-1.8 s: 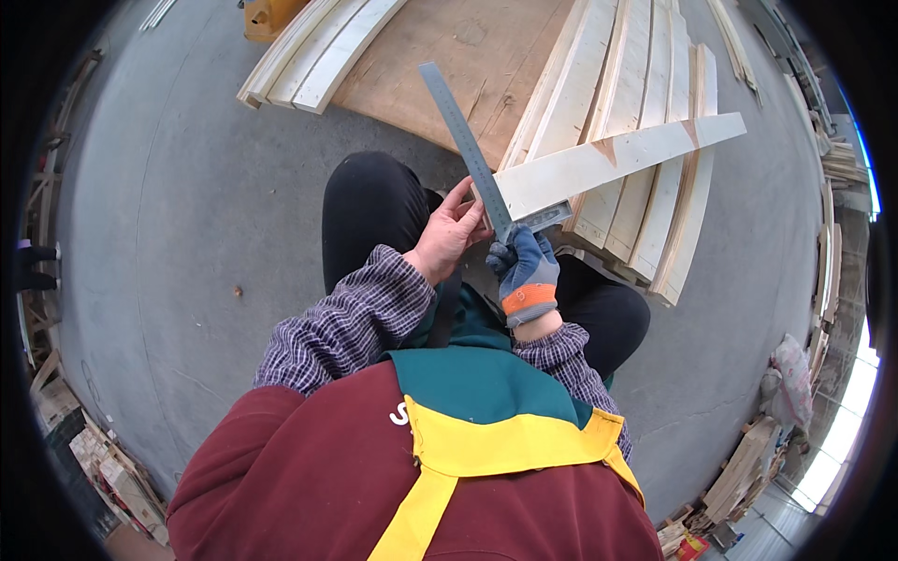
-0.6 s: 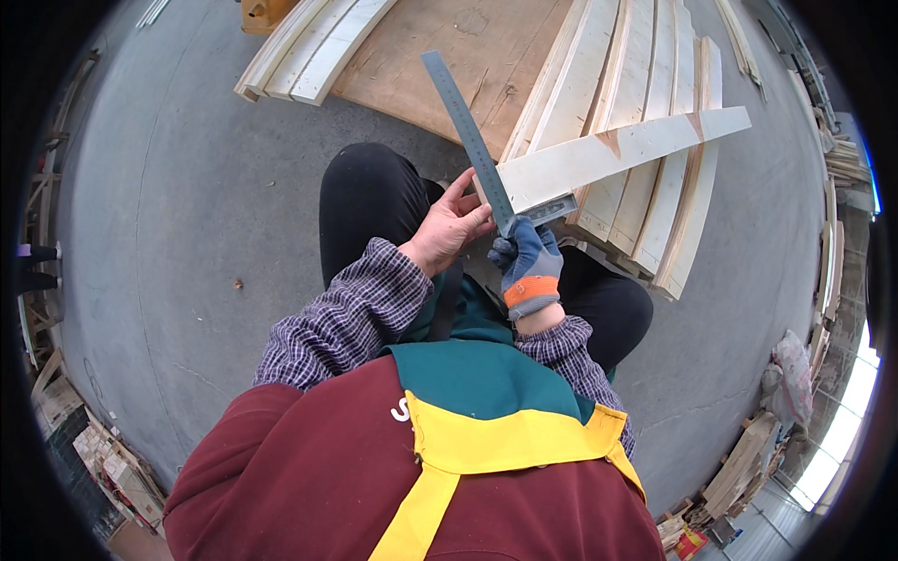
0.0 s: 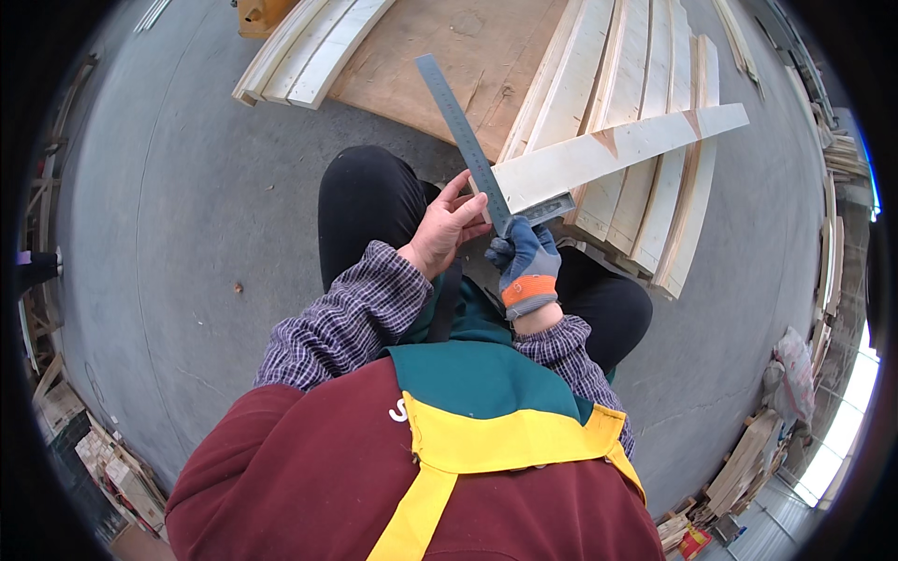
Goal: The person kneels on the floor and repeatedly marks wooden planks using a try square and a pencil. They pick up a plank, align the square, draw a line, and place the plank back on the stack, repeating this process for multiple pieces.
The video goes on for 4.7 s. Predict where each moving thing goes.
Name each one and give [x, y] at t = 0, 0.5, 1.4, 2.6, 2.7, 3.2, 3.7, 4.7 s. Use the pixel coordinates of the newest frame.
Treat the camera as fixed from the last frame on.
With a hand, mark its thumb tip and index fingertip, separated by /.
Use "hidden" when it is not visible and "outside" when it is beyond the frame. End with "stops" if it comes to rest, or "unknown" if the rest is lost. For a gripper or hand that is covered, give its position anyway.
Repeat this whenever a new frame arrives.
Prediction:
pale wooden plank with brown knots: [631, 143] [628, 143] [627, 142] [631, 142] [632, 142] [640, 144] [649, 140] [656, 144]
steel try square: [471, 151] [473, 153] [472, 152] [471, 154] [470, 154] [534, 196] [713, 280] [649, 215]
green pencil: hidden [581, 262] [534, 205] [540, 209] [546, 208] hidden hidden hidden
left hand: [487, 200]/[476, 174] [498, 201]/[481, 176] [498, 202]/[480, 176] [496, 202]/[478, 176] [495, 202]/[477, 177] [485, 197]/[466, 166] [497, 204]/[476, 150] [309, 239]/[334, 225]
right hand: [519, 216]/[517, 212] [580, 255]/[579, 239] [526, 203]/[523, 192] [526, 199]/[519, 193] [539, 207]/[536, 189] [551, 212]/[554, 196] [706, 271]/[717, 270] [703, 145]/[705, 144]

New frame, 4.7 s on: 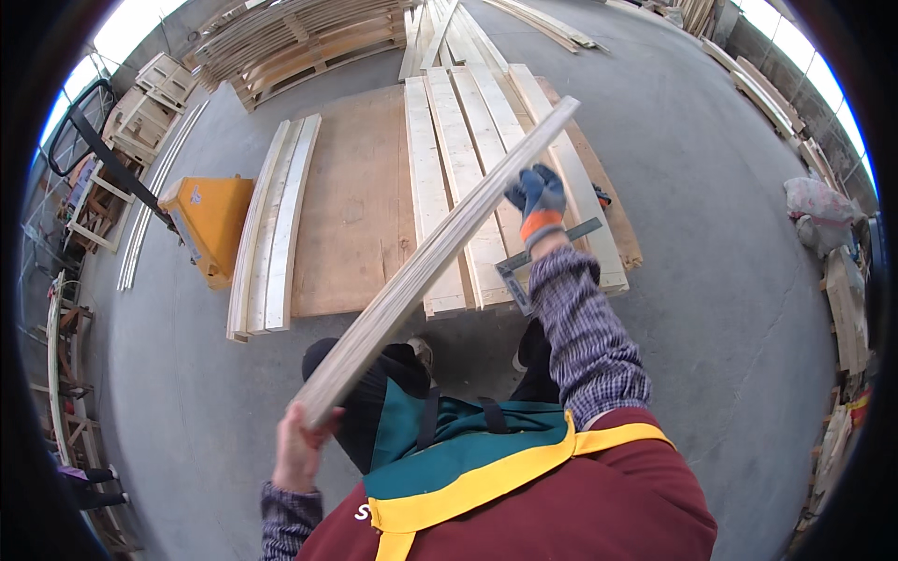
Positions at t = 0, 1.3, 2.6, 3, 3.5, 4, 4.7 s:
steel try square: [533, 254] [386, 324] [382, 312] stops
left hand: [300, 405]/[318, 395] [405, 345]/[392, 344] [400, 343]/[390, 329] stops
right hand: [522, 171]/[531, 165] [462, 342]/[431, 341] [430, 340]/[429, 348] stops

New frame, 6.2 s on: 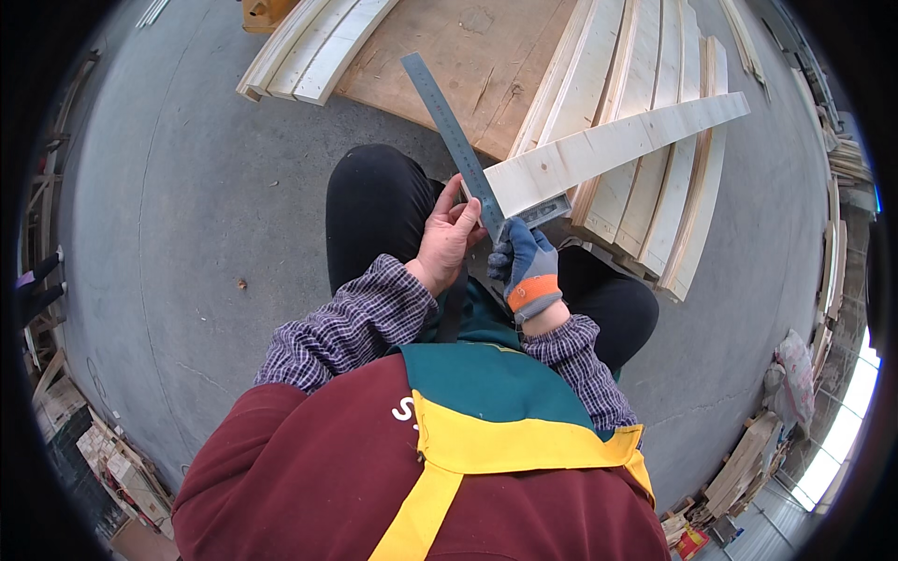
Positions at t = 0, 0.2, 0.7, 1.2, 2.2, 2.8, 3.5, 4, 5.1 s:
pale wooden plank with brown knots: [626, 139] [626, 139] [628, 137] [629, 138] [624, 140] [625, 138] [625, 138] [625, 137] [668, 140]
steel try square: [464, 151] [463, 152] [463, 151] [462, 152] [461, 150] [461, 149] [462, 150] [461, 150] [711, 210]
green pencil: hidden hidden hidden hidden [544, 232] [524, 200] [517, 179] [530, 206] [713, 250]
right hand: [514, 218]/[503, 223] [515, 218]/[504, 223] [514, 218]/[501, 223] [512, 218]/[501, 223] [542, 224]/[531, 214] [519, 193]/[511, 188] [506, 177]/[503, 172] [513, 192]/[511, 195] [670, 244]/[701, 233]

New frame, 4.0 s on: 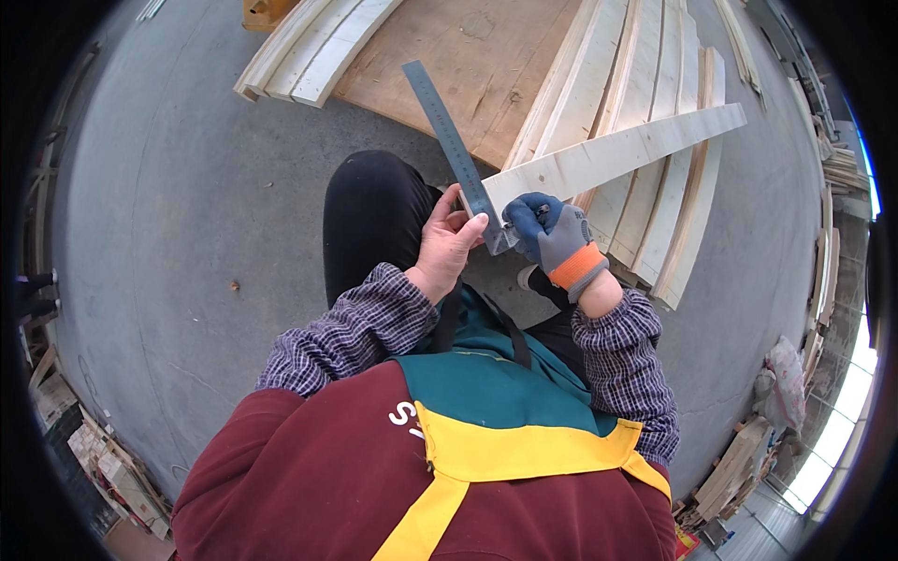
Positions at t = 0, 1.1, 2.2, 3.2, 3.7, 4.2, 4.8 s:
pale wooden plank with brown knots: [623, 150] [665, 154] outside [688, 159] [676, 153] [648, 163] [648, 163]
steel try square: [460, 160] [706, 226] [739, 312] [739, 312] [711, 264] [700, 258] [688, 300]
green pencil: [528, 217] [706, 263] [774, 127] hidden hidden hidden hidden
left hand: [483, 217]/[465, 185] [470, 196]/[460, 184] unknown
right hand: [511, 203]/[509, 206] [664, 256]/[696, 247] [678, 134]/[760, 112] [713, 147]/[715, 163] [627, 236]/[658, 231] [646, 245]/[661, 235] [583, 290]/[593, 275]

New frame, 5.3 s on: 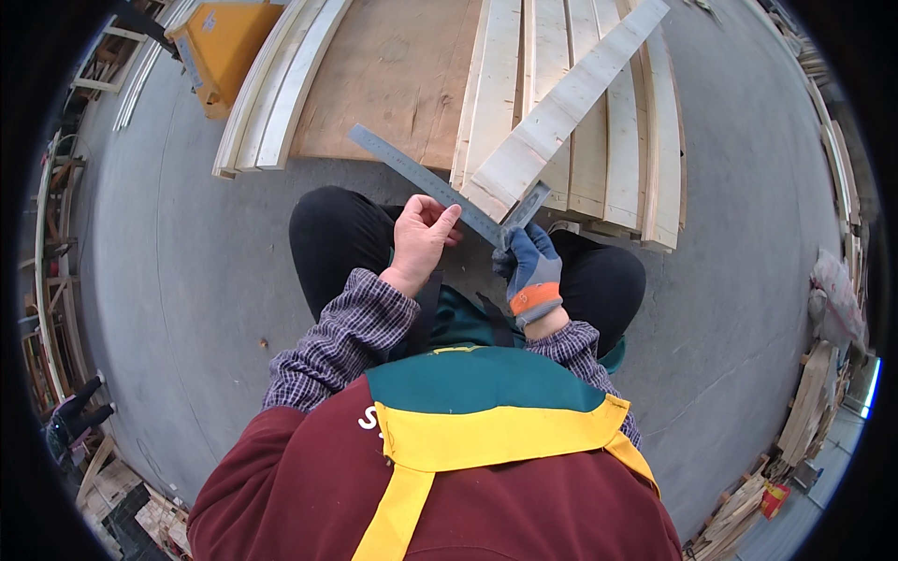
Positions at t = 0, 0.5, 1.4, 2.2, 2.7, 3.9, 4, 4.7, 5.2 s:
steel try square: [442, 191] [421, 171] [417, 170] [411, 168] [407, 167] [405, 160] [403, 160] [390, 157] [391, 159]
green pencil: hidden hidden hidden hidden hidden [541, 227] [537, 225] [495, 183] [494, 183]
left hand: [458, 211]/[448, 205] [479, 221]/[471, 191] [479, 222]/[471, 192] [478, 208]/[471, 194] [474, 219]/[472, 194] [481, 209]/[474, 193] stops
right hand: [516, 228]/[512, 221] [516, 215]/[514, 210] [514, 216]/[511, 214] [514, 216]/[513, 213] [513, 218]/[512, 213] [539, 230]/[537, 210] [534, 226]/[530, 208] [486, 183]/[478, 178] [484, 183]/[481, 179]

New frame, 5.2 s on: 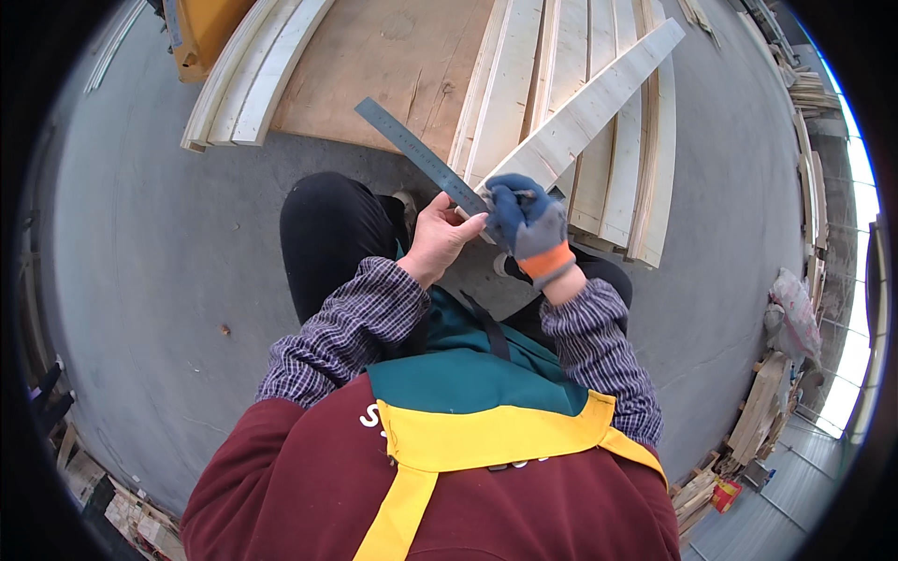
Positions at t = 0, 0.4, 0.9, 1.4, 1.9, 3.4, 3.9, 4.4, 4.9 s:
pale wooden plank with brown knots: [581, 119] [583, 118] [604, 98] [586, 98] [580, 110] [575, 121] stops
steel try square: [438, 171] [444, 177] [444, 183] [602, 174] [453, 171] [429, 150] stops
green pencil: [508, 194] [528, 221] hidden hidden hidden hidden hidden hidden hidden
left hand: [485, 216]/[479, 193] [483, 214]/[476, 200] [462, 203]/[467, 199] [456, 199]/[477, 170] [440, 196]/[431, 167] [455, 206]/[436, 174] [457, 210]/[437, 175] [456, 208]/[438, 175] [456, 202]/[436, 178]
right hand: [499, 193]/[494, 187] [519, 212]/[515, 208] [514, 206]/[529, 195] [631, 266]/[639, 253] [525, 218]/[539, 204] [494, 202]/[502, 189] stops

